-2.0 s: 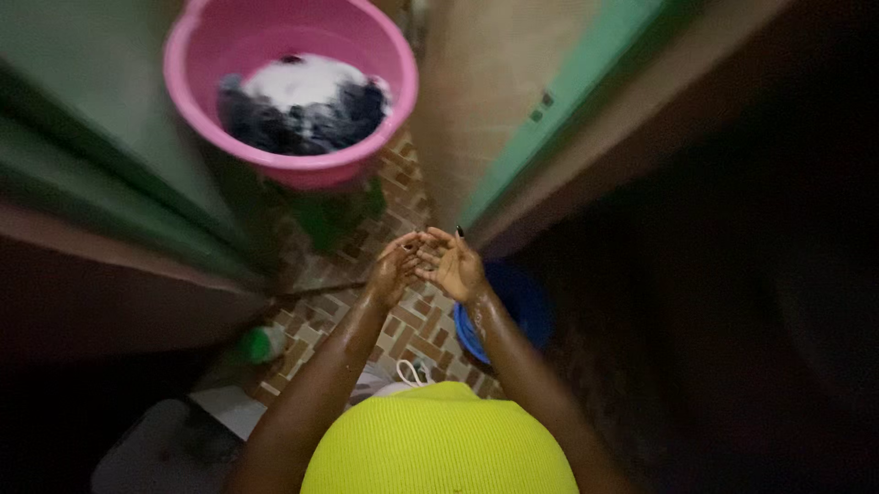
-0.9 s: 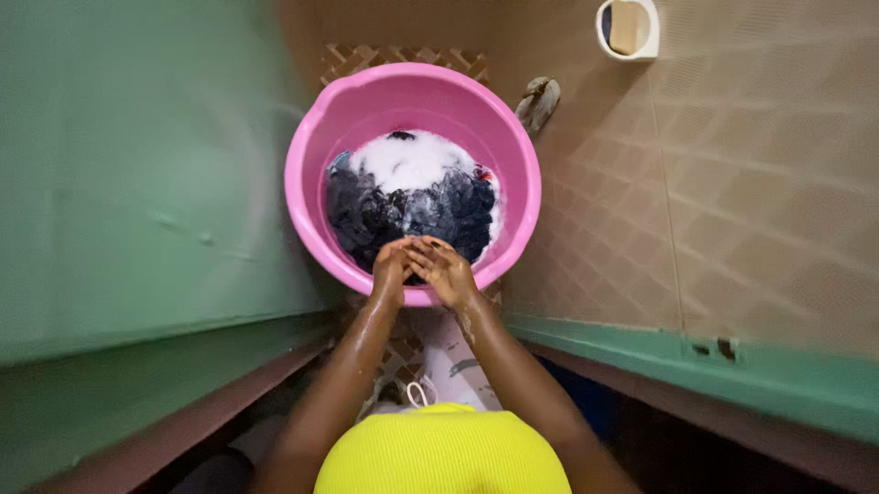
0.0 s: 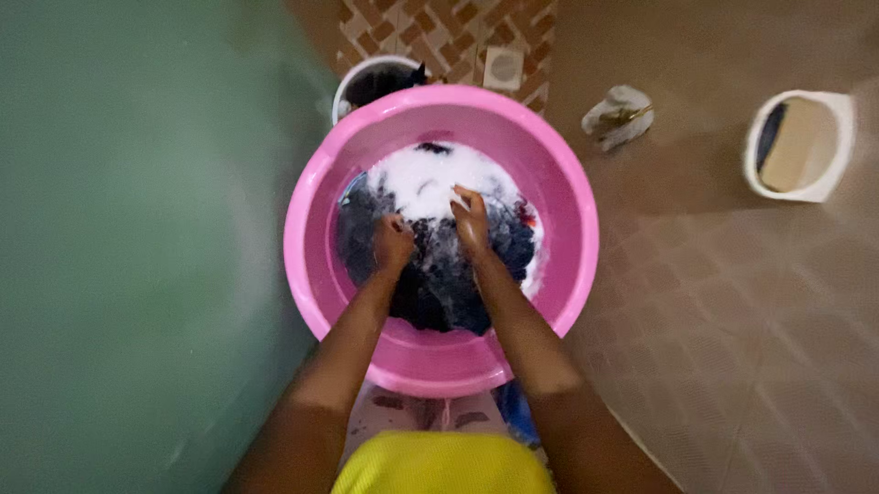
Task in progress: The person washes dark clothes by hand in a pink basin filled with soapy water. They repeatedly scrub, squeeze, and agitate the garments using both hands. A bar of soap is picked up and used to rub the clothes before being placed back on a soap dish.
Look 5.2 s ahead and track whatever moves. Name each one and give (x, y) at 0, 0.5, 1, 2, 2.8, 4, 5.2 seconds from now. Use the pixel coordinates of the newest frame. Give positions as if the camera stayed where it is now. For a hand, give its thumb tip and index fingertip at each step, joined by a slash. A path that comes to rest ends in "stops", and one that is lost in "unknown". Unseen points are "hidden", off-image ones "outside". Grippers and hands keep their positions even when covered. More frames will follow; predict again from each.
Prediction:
black garment with white lettering: (437, 277) (428, 259) (430, 246) (423, 263) (444, 284) (442, 359) (458, 333)
left hand: (404, 221)/(397, 215) (417, 221)/(399, 198) (410, 227)/(412, 207) (465, 286)/(470, 270) (464, 204)/(474, 195) (448, 220)/(450, 203) (457, 197)/(463, 202)
right hand: (452, 200)/(454, 185) (432, 176)/(434, 163) (445, 237)/(438, 230) (442, 225)/(438, 227) (483, 255)/(464, 256) (471, 260)/(496, 214) (469, 204)/(477, 210)

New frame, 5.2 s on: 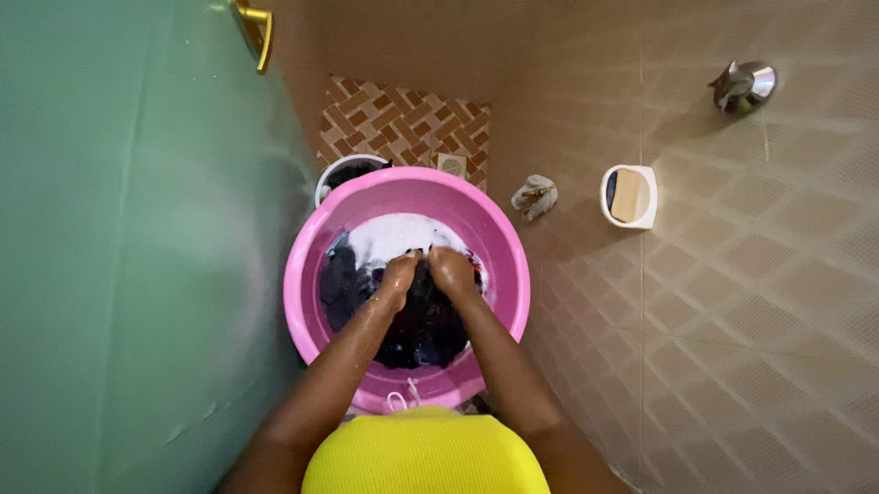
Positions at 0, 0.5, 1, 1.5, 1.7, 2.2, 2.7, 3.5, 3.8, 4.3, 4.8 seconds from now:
black garment with white lettering: (422, 318) (518, 262) (518, 262) (518, 262) (518, 262) (518, 262) (426, 319) (430, 302) (433, 282) (421, 288) (423, 292)
tan bar of soap: (628, 195) (628, 195) (630, 172) (621, 171) (633, 176) (515, 213) (459, 248) hidden hidden (385, 268) (383, 279)
left hand: (418, 252)/(423, 258) (487, 254)/(488, 244) (590, 204)/(591, 179) (585, 184)/(577, 176) (584, 179)/(585, 176) (503, 182)/(516, 177) (421, 282)/(405, 275) (441, 320)/(454, 307) (429, 280)/(433, 256) (375, 255)/(392, 253) (389, 267)/(409, 261)
right hand: (427, 255)/(435, 262) (505, 243)/(508, 237) (618, 181)/(648, 169) (615, 182)/(638, 165) (628, 185)/(654, 172) (526, 215)/(521, 198) (489, 245)/(456, 221) (476, 267)/(465, 255) (449, 247)/(439, 237) (372, 286)/(368, 268) (375, 286)/(371, 272)

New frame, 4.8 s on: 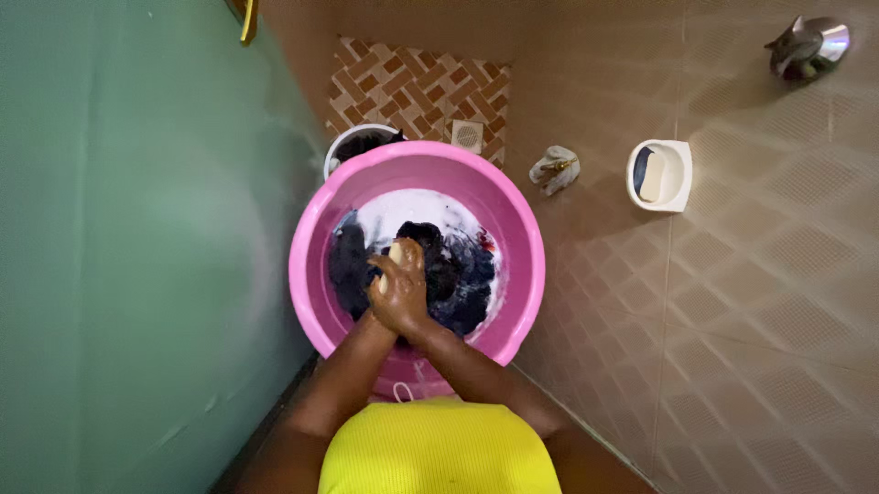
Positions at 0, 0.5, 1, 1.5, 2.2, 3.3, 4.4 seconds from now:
black garment with white lettering: (433, 279) (440, 282) (407, 297) (432, 283) (425, 297) (429, 297) (428, 286)
tan bar of soap: (391, 263) (407, 264) (422, 265) (410, 278) hidden hidden (424, 271)
left hand: (398, 247)/(419, 241) (430, 252)/(433, 254) (402, 239)/(426, 241) (416, 247)/(440, 248) (425, 227)/(439, 242) (418, 247)/(434, 239) (418, 253)/(436, 259)
right hand: (383, 271)/(380, 257) (453, 231)/(442, 232) (404, 262)/(419, 255) (392, 284)/(395, 270) (439, 292)/(440, 257) (430, 243)/(433, 230) (410, 268)/(425, 259)

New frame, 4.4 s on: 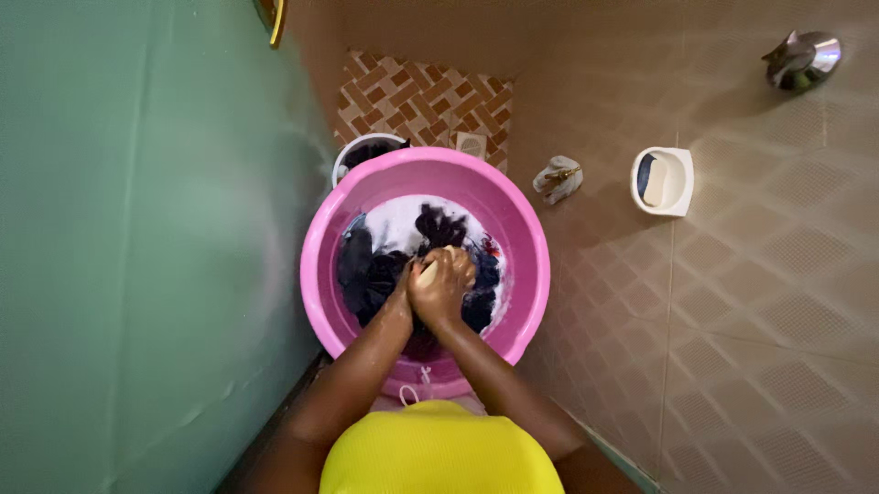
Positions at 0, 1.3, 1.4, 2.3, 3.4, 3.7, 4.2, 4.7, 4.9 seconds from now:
black garment with white lettering: (433, 288) (439, 300) (440, 300) (447, 303) (453, 304) (453, 304) (453, 304) (453, 304) (440, 309)
tan bar of soap: (431, 270) hidden hidden hidden (570, 243) (652, 195) (665, 187) stops
left hand: (423, 255)/(440, 262) (433, 250)/(451, 248) (428, 244)/(449, 245) (444, 253)/(457, 249) (536, 223)/(541, 222) (607, 179)/(613, 178) (573, 182)/(587, 187) (441, 223)/(450, 226) (422, 239)/(429, 240)
right hand: (417, 268)/(433, 259) (441, 220)/(454, 218) (442, 226)/(452, 222) (452, 227)/(463, 229) (556, 248)/(551, 233) (628, 205)/(622, 195) (597, 208)/(589, 202) (470, 245)/(468, 247) (455, 278)/(468, 271)

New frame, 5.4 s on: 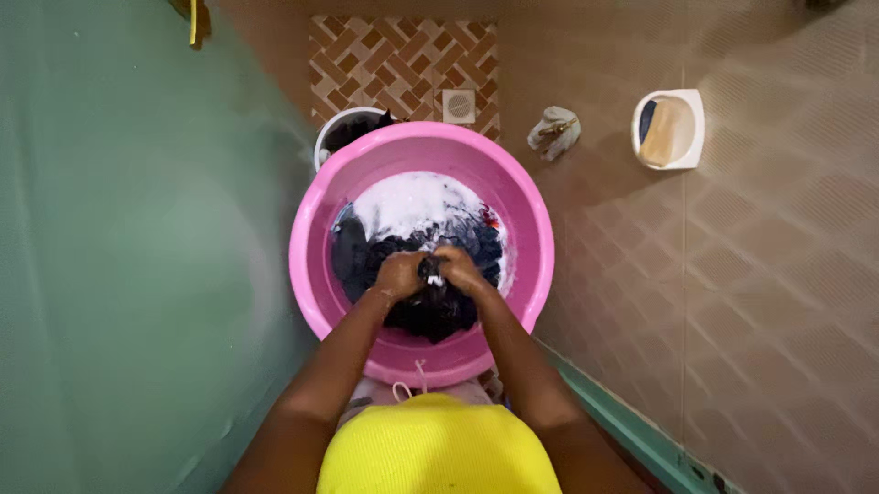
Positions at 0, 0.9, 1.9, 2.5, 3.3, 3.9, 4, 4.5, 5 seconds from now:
black garment with white lettering: (431, 292) (421, 293) (418, 317) (441, 306) (440, 316) (441, 321) (441, 320) (431, 308) (423, 324)
left hand: (424, 273)/(426, 262) (422, 224)/(420, 218) (424, 226)/(434, 225) (436, 218)/(448, 226) (435, 218)/(438, 229) (436, 222)/(452, 219) (437, 224)/(453, 223) (433, 228)/(452, 234) (444, 294)/(440, 268)
right hand: (435, 263)/(431, 260) (428, 251)/(450, 209) (404, 263)/(410, 252) (463, 218)/(467, 210) (429, 225)/(433, 238) (440, 220)/(444, 236) (434, 226)/(439, 245) (415, 254)/(431, 264) (425, 244)/(437, 248)

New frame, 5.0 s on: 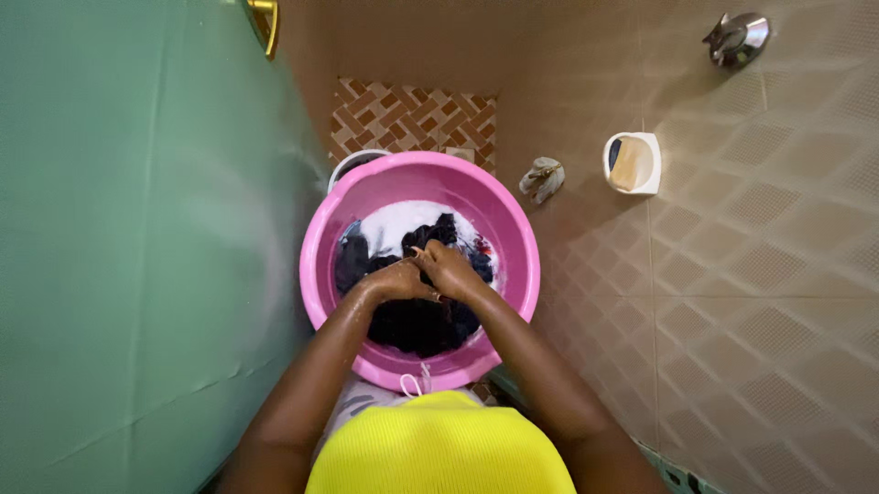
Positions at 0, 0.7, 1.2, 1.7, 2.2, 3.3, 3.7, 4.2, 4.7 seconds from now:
black garment with white lettering: (419, 309) (422, 294) (432, 309) (423, 294) (428, 299) (419, 285) (423, 279) (437, 291) (422, 285)
left hand: (436, 301)/(433, 280) (418, 237)/(428, 239) (423, 243)/(434, 247) (417, 239)/(432, 246) (440, 287)/(427, 256) (411, 248)/(428, 246) (417, 248)/(433, 248) (415, 244)/(431, 243) (405, 256)/(384, 239)
right hand: (421, 256)/(431, 262) (384, 283)/(399, 283) (424, 233)/(430, 248) (413, 241)/(418, 248) (432, 243)/(433, 250) (383, 288)/(385, 278) (399, 267)/(395, 260) (440, 218)/(440, 213) (473, 249)/(462, 245)

